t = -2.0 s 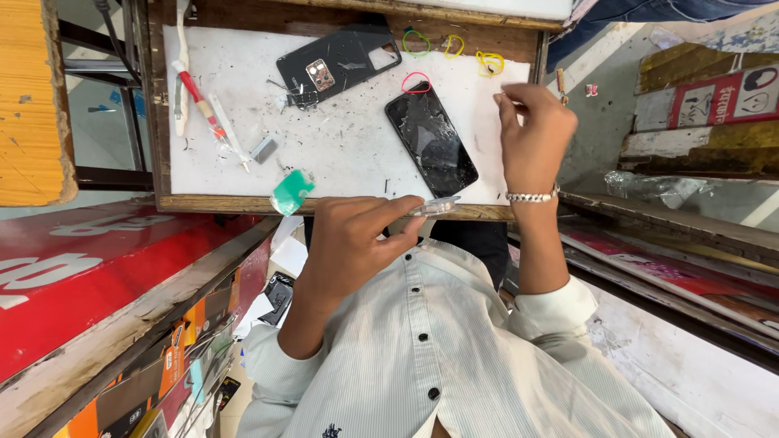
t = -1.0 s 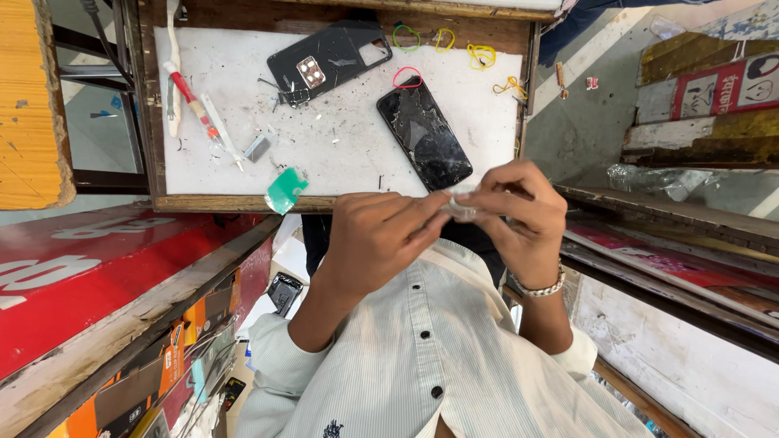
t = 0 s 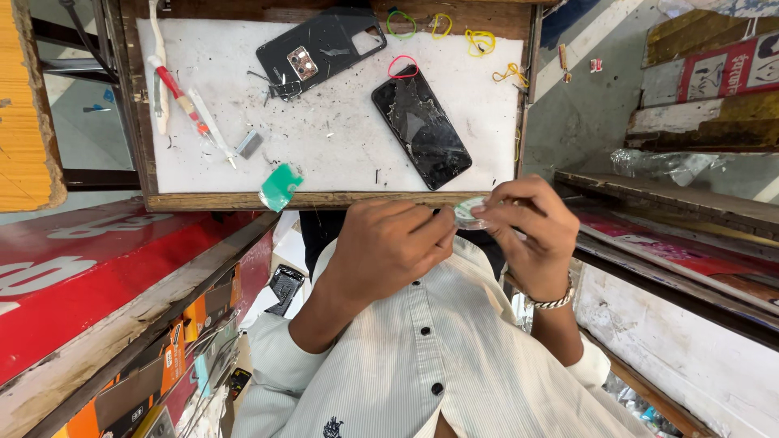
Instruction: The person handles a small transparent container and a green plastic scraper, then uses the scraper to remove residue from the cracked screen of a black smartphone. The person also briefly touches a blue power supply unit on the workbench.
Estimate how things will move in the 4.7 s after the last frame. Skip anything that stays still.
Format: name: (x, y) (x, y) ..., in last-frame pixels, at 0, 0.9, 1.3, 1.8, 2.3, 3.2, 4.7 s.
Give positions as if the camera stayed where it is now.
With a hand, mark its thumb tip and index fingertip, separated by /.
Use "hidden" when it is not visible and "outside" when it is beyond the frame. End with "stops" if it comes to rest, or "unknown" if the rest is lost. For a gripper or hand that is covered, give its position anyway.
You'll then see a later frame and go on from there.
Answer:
small round transparent spool container: (473, 214) (489, 209) (504, 194) (492, 217) (477, 217) (489, 216) (450, 243)
left hand: (452, 235)/(449, 218) (480, 231)/(481, 206) (491, 210)/(497, 182) (467, 232)/(469, 201) (454, 231)/(454, 206) (474, 231)/(473, 209) (430, 263)/(426, 244)
right hand: (478, 221)/(488, 207) (487, 229)/(505, 208) (505, 206)/(513, 188) (490, 216)/(494, 200) (479, 223)/(491, 199) (485, 233)/(500, 210) (449, 246)/(461, 236)

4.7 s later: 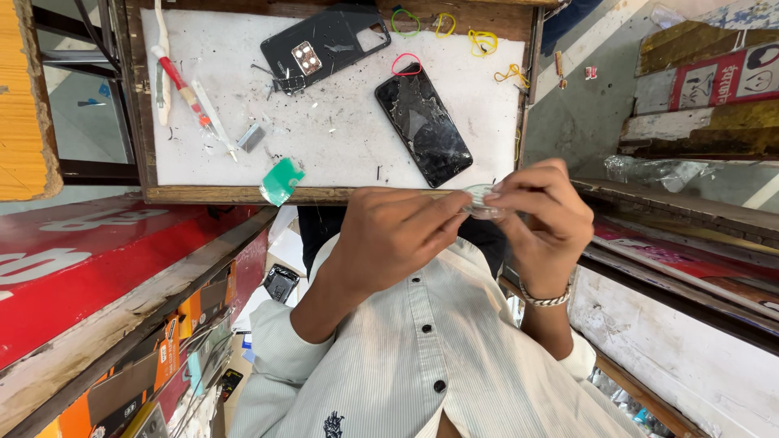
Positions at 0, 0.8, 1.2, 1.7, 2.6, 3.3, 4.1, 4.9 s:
small round transparent spool container: (482, 202) (464, 209) (495, 217) (541, 224) (544, 225) (536, 238) (546, 228) (569, 210)
left hand: (462, 221)/(461, 199) (444, 231)/(447, 203) (471, 235)/(466, 216) (514, 240)/(513, 219) (527, 245)/(538, 218) (527, 259)/(526, 221) (525, 230)/(517, 223) (469, 200)/(483, 203)
right hand: (478, 209)/(492, 196) (458, 224)/(474, 202) (478, 224)/(496, 207) (527, 246)/(557, 211) (549, 236)/(564, 217) (530, 242)/(548, 221) (532, 235)/(554, 216) (560, 204)/(570, 203)

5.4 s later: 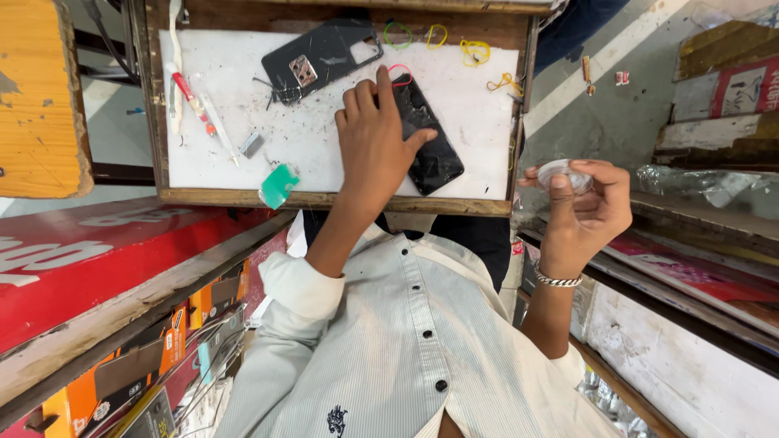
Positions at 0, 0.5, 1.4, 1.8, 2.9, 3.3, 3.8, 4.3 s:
small round transparent spool container: (562, 176) (620, 174) (521, 159) (502, 151) (393, 175) (438, 155) (358, 40) (351, 81)
black smartphone with cracked screen: (421, 135) (438, 142) (395, 130) (395, 138) hidden hidden outside outside
left hand: (435, 131)/(380, 73) (467, 103)/(444, 105) (374, 157)/(372, 145) (352, 186)/(350, 190) (60, 75)/(53, 53) (390, 200)/(385, 192) (321, 137)/(315, 147) (310, 152)/(309, 165)
right hand: (558, 171)/(573, 171) (614, 170)/(626, 163) (514, 154)/(528, 146) (494, 146)/(508, 138) (385, 168)/(399, 161) (430, 150)/(441, 143) (348, 42)/(358, 36) (338, 76)/(349, 68)

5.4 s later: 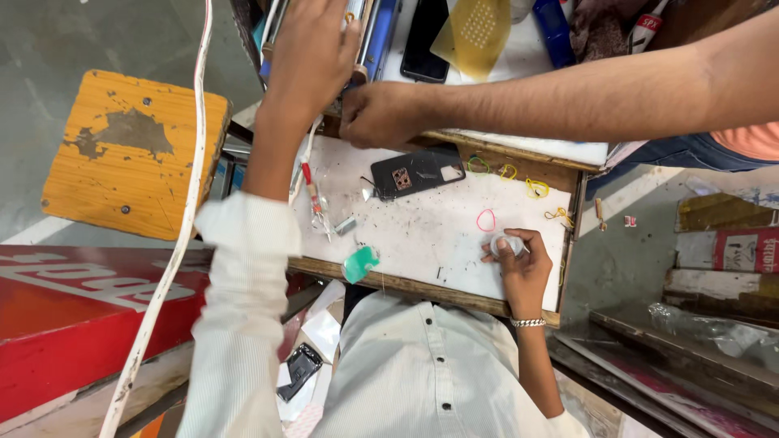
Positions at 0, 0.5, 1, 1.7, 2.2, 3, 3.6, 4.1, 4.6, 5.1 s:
small round transparent spool container: (508, 246) (509, 254) (510, 254) (513, 246) (516, 242) (516, 210) (521, 209) (524, 209) (510, 217) (512, 214)
right hand: (500, 240)/(506, 233) (501, 248)/(506, 242) (501, 250)/(505, 242) (503, 235)/(506, 228) (506, 232)/(509, 225) (506, 201)/(511, 193) (510, 202)/(515, 194) (509, 201)/(515, 193) (499, 211)/(504, 202) (500, 207)/(505, 200)

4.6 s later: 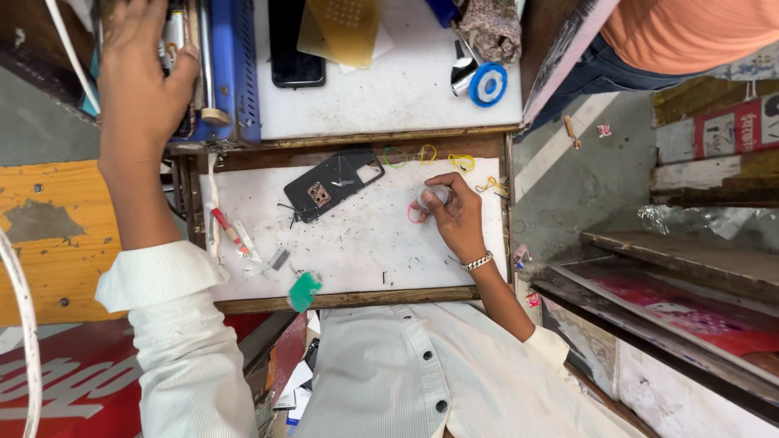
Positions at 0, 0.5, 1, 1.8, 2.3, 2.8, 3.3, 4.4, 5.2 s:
small round transparent spool container: (436, 197) (440, 192) (438, 175) (430, 187) stops
black smartphone with cracked screen: (174, 55) hidden hidden hidden hidden (164, 33) hidden hidden hidden
left hand: (186, 50)/outside (211, 23)/outside (205, 9)/outside (207, 13)/outside (204, 24)/outside (198, 28)/outside (201, 32)/outside (206, 27)/outside (199, 28)/outside
right hand: (424, 195)/(427, 184) (426, 189)/(430, 180) (423, 172)/(426, 162) (415, 180)/(418, 169) (418, 187)/(421, 178) stops

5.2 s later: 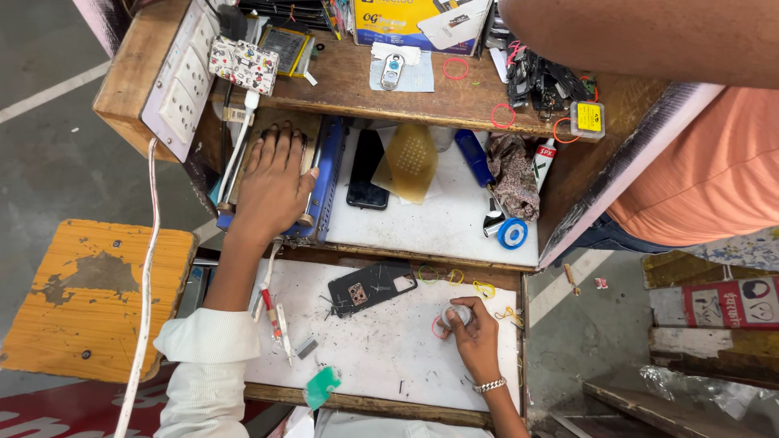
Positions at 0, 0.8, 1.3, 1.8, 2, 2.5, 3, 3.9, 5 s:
black smartphone with cracked screen: hidden (292, 164) (296, 160) hidden hidden hidden (280, 180) (294, 164) hidden
left hand: (312, 170)/(293, 135) (309, 168)/(286, 129) (307, 171)/(288, 135) (309, 167)/(290, 132) (313, 168)/(293, 132) (314, 168)/(296, 137) (273, 153)/(281, 125) (310, 165)/(285, 130) (312, 172)/(293, 134)

